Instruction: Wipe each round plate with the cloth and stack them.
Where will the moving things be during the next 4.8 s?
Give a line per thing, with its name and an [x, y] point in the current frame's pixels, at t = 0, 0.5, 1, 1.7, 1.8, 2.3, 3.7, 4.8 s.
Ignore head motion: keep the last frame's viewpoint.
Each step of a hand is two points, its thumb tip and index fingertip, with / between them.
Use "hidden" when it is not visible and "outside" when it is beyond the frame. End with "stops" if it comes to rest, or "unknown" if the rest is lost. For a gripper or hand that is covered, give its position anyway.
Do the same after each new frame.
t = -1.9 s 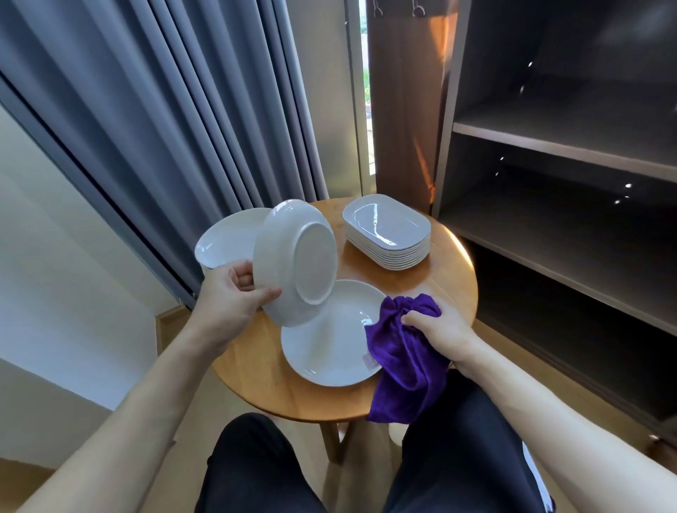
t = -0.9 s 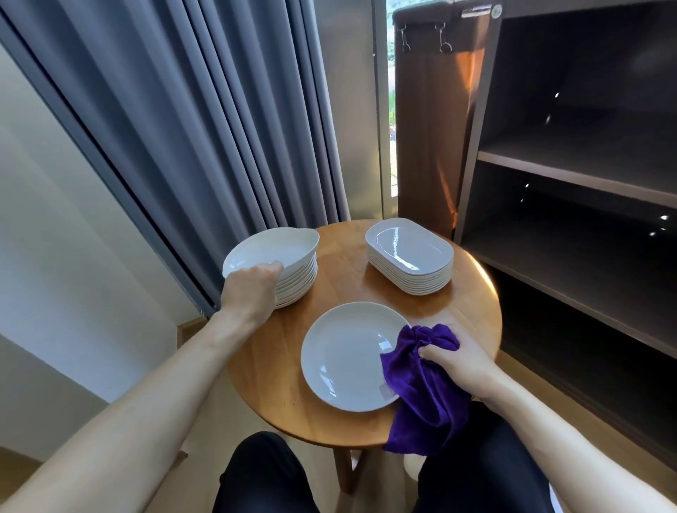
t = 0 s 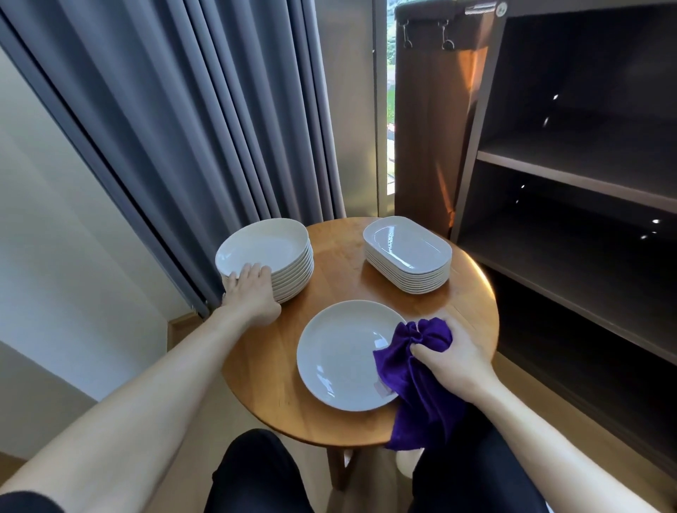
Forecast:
white round plate: [353, 354] [353, 354] [353, 354] [353, 354] [353, 354] [353, 354] [351, 356] [288, 306]
purple cloth: [418, 382] [410, 359] [366, 365] [370, 332] [376, 331] [366, 372] [422, 370] [356, 367]
left hand: [263, 304]/[267, 274] [329, 398]/[300, 343] [325, 397]/[302, 352] [323, 399]/[298, 348] [322, 399]/[297, 350] [322, 400]/[297, 349] [338, 404]/[335, 405] [249, 332]/[268, 317]
right hand: [409, 344]/[423, 328] [392, 320]/[417, 291] [347, 378]/[349, 354] [330, 332]/[342, 313] [341, 331]/[355, 314] [343, 392]/[358, 352] [416, 348]/[419, 333] [336, 394]/[343, 347]

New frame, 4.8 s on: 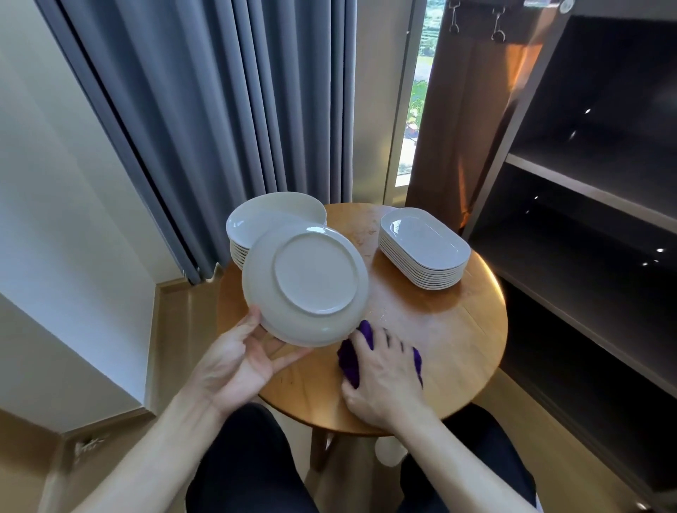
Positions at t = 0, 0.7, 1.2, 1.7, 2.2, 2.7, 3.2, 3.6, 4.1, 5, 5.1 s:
white round plate: [306, 283] [326, 286] [320, 312] [342, 344] [334, 343] [333, 348] [335, 347] [338, 347] [342, 350] [338, 345] [339, 345]
purple cloth: [365, 354] [399, 356] [424, 358] [412, 374] [399, 350] [346, 288] [307, 301] [341, 318] [308, 325] [387, 377] [367, 380]
left hand: [265, 305]/[284, 292] [263, 307]/[290, 294] [276, 326]/[296, 319] [300, 349]/[316, 343] [308, 364]/[280, 326] [310, 359]/[287, 331] [309, 360]/[296, 354] [308, 362]/[298, 354] [310, 367]/[306, 352] [308, 360]/[299, 352] [308, 361]/[301, 349]
right hand: [343, 378]/[353, 332] [353, 330]/[373, 305] [409, 336]/[426, 315] [425, 324]/[423, 340] [376, 298]/[388, 295] [289, 300]/[299, 287] [279, 305]/[286, 278] [329, 328]/[341, 293] [275, 328]/[284, 290] [376, 367]/[393, 336] [347, 404]/[374, 347]

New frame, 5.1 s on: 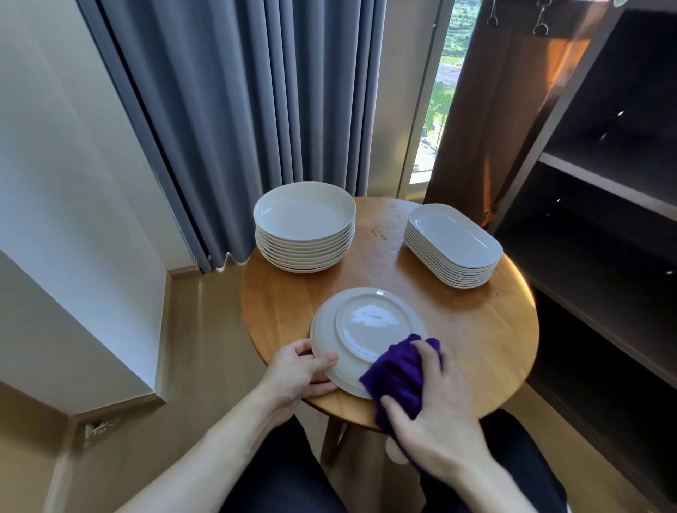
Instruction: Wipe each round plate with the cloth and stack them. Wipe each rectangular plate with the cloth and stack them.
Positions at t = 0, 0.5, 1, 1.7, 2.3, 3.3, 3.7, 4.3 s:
white round plate: [369, 342] [377, 341] [369, 345] [375, 340] [393, 247] [304, 208] stops
purple cloth: [402, 379] [329, 327] [400, 312] [448, 339] [446, 337] [439, 330] [497, 333] [506, 336]
left hand: [339, 356]/[329, 344] [300, 318]/[333, 332] [343, 360]/[329, 353] [357, 353]/[334, 335] [351, 287]/[384, 273] [283, 249]/[298, 244] [317, 256]/[314, 242] [453, 318]/[435, 276]
right hand: [383, 403]/[408, 345] [301, 325]/[329, 303] [386, 289]/[419, 270] [434, 317]/[466, 299] [436, 318]/[468, 299] [428, 315]/[458, 292] [484, 309]/[526, 285] [485, 317]/[510, 270]

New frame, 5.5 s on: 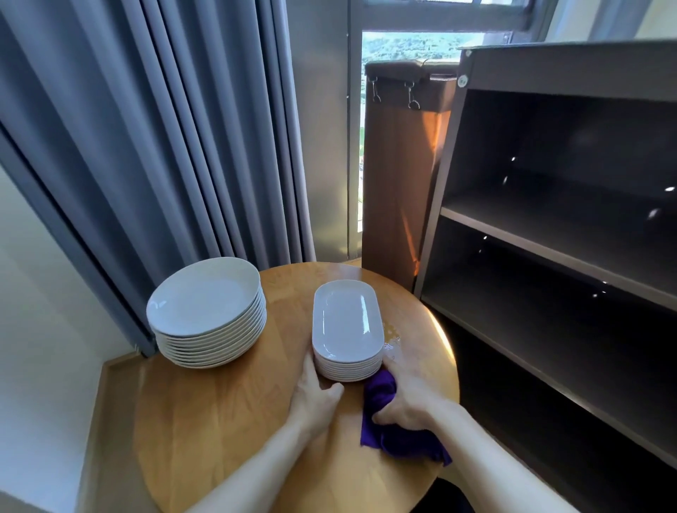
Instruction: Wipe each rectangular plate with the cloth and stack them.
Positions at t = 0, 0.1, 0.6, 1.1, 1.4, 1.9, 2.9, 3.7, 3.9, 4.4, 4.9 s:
purple cloth: [394, 418] [389, 431] [332, 506] [322, 486] [329, 447] [330, 444] [344, 471] [289, 369] [283, 372] [247, 422] [249, 449]
white rectangular plate: [347, 320] [342, 327] [285, 372] [271, 380] [264, 379] [257, 379] [252, 430] [227, 439] stops
stack of white rectangular plates: [347, 342] [342, 348] [287, 393] [276, 401] [270, 400] [265, 400] [263, 446] [248, 453] stops
left hand: [338, 387]/[320, 346] [346, 384]/[318, 354] [292, 432]/[252, 383] [299, 453]/[212, 393] [302, 437]/[218, 391] [271, 445]/[215, 379] [254, 511]/[212, 406] outside/[208, 407] [256, 510]/[203, 405] [256, 482]/[225, 414] [251, 470]/[206, 404]
right hand: [371, 423]/[376, 348] [366, 433]/[367, 358] outside/[315, 411] [304, 479]/[329, 408] [312, 433]/[345, 383] [316, 430]/[352, 383] [328, 443]/[349, 416] [266, 384]/[294, 333] [262, 366]/[286, 341] [177, 449]/[199, 412] [187, 473]/[203, 435]

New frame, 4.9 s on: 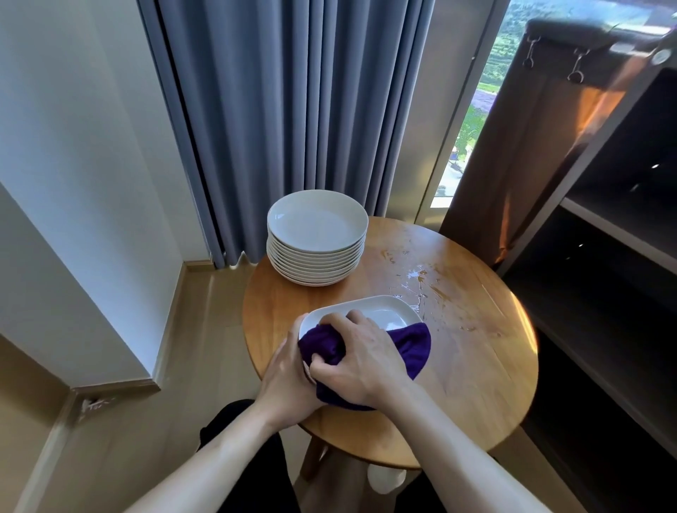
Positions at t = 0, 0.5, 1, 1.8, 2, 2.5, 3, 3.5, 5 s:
purple cloth: [360, 356] [289, 302] [337, 317] [397, 328] [399, 332] [309, 341] [300, 347] [382, 319] [483, 389]
white rectangular plate: [362, 334] [362, 334] [362, 334] [362, 334] [362, 334] [362, 334] [362, 334] [362, 334] [411, 344]
left hand: [350, 376]/[317, 312] [356, 388]/[341, 353] [356, 392]/[316, 312] [357, 388]/[319, 313] [354, 389]/[317, 315] [348, 376]/[336, 350] [343, 379]/[332, 354] [355, 387]/[320, 313] [388, 353]/[375, 365]
right hand: [311, 357]/[319, 334] [274, 308]/[281, 263] [317, 333]/[342, 297] [383, 301]/[402, 280] [386, 318]/[417, 301] [302, 358]/[319, 327] [305, 358]/[302, 321] [394, 327]/[393, 312] [479, 379]/[483, 374]

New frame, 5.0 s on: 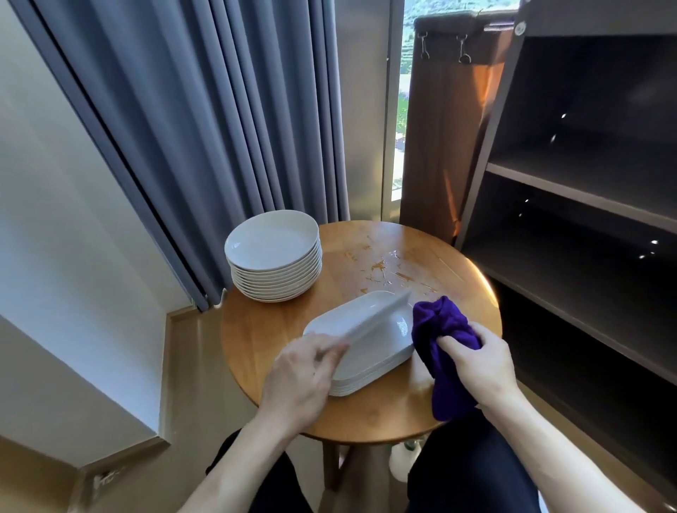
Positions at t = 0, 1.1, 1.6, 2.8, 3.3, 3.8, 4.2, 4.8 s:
purple cloth: [444, 349] [397, 316] [354, 294] [387, 317] [301, 343] [367, 322] [307, 354] [338, 378]
white rectangular plate: [363, 325] [346, 338] [346, 340] [351, 351] [358, 334] [348, 343] [357, 333] [351, 335]
left hand: [345, 338]/[342, 354] [339, 388]/[301, 327] [336, 378]/[296, 328] [340, 397]/[305, 332] [315, 367]/[310, 341] [336, 388]/[305, 332] [320, 380]/[309, 339] [311, 370]/[302, 333]
right hand: [439, 341]/[440, 335] [388, 316]/[393, 301] [323, 307]/[332, 296] [379, 314]/[389, 296] [299, 366]/[304, 342] [371, 322]/[371, 316] [306, 376]/[305, 355] [358, 407]/[338, 390]

